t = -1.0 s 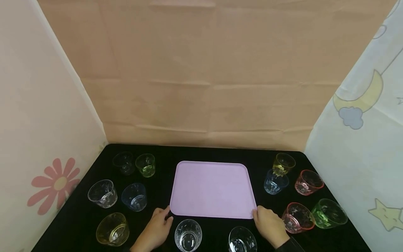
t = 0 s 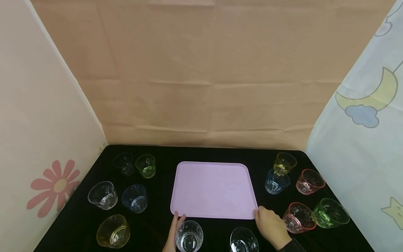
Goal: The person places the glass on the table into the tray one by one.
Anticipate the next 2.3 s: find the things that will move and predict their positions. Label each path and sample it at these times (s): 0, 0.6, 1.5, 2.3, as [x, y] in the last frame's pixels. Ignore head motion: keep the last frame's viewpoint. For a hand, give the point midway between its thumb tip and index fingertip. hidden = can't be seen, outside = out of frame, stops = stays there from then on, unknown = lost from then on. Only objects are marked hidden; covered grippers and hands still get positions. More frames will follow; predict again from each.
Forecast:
clear glass: [190, 237] [190, 236] [186, 182] [187, 163]
left hand: [186, 230] [194, 239] [193, 182] [192, 164]

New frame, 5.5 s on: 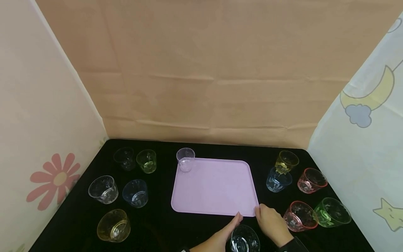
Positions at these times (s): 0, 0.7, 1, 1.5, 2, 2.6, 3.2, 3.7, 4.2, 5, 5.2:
smoky gray glass: [245, 239] [245, 239] [245, 240] [222, 216] [198, 190] [182, 178] stops
left hand: [247, 237] [250, 245] [249, 245] [229, 219] [203, 193] [186, 179] [186, 177] [185, 176] [182, 171] [174, 178] [160, 183]

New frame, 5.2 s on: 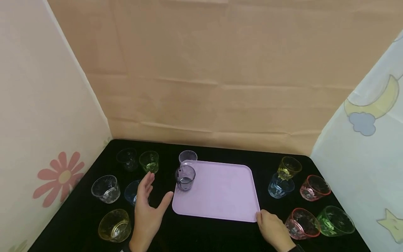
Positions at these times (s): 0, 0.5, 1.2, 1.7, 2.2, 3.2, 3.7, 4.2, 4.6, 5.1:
amber glass: [115, 225] [115, 225] [115, 225] [115, 225] [116, 225] [164, 201] [173, 196] [177, 195] [180, 195] [181, 196]
left hand: [162, 184] [133, 199] [106, 212] [117, 221] [120, 221] [171, 200] [179, 196] [182, 196] [185, 196] [187, 198]

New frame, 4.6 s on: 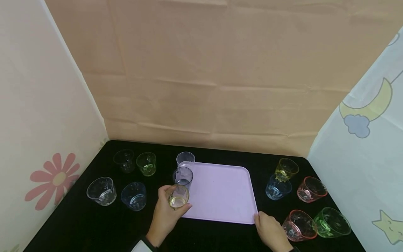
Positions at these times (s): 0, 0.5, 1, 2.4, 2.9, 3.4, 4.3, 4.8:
left hand: [182, 198] [185, 200] [184, 200] [171, 202] stops
right hand: [260, 225] [260, 225] [259, 225] [260, 225] [260, 225] [260, 225] [287, 229] [316, 226]

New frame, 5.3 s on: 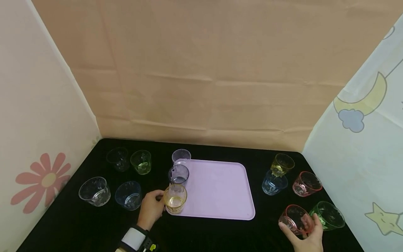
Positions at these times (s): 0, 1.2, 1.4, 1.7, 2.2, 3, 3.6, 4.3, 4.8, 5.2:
pink glass: [295, 220] [289, 214] [278, 206] [262, 194] [237, 181] [212, 167] [203, 165] [201, 164] stops
right hand: [307, 221] [295, 212] [284, 204] [264, 194] [239, 180] [213, 169] [204, 167] stops

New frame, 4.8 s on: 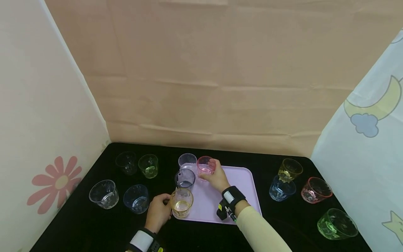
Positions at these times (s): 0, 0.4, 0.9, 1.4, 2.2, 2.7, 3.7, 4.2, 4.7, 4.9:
right hand: [207, 169] [207, 169] [208, 169] [210, 167] [219, 172] [239, 185] [298, 204] [362, 211] [357, 223] [355, 224]

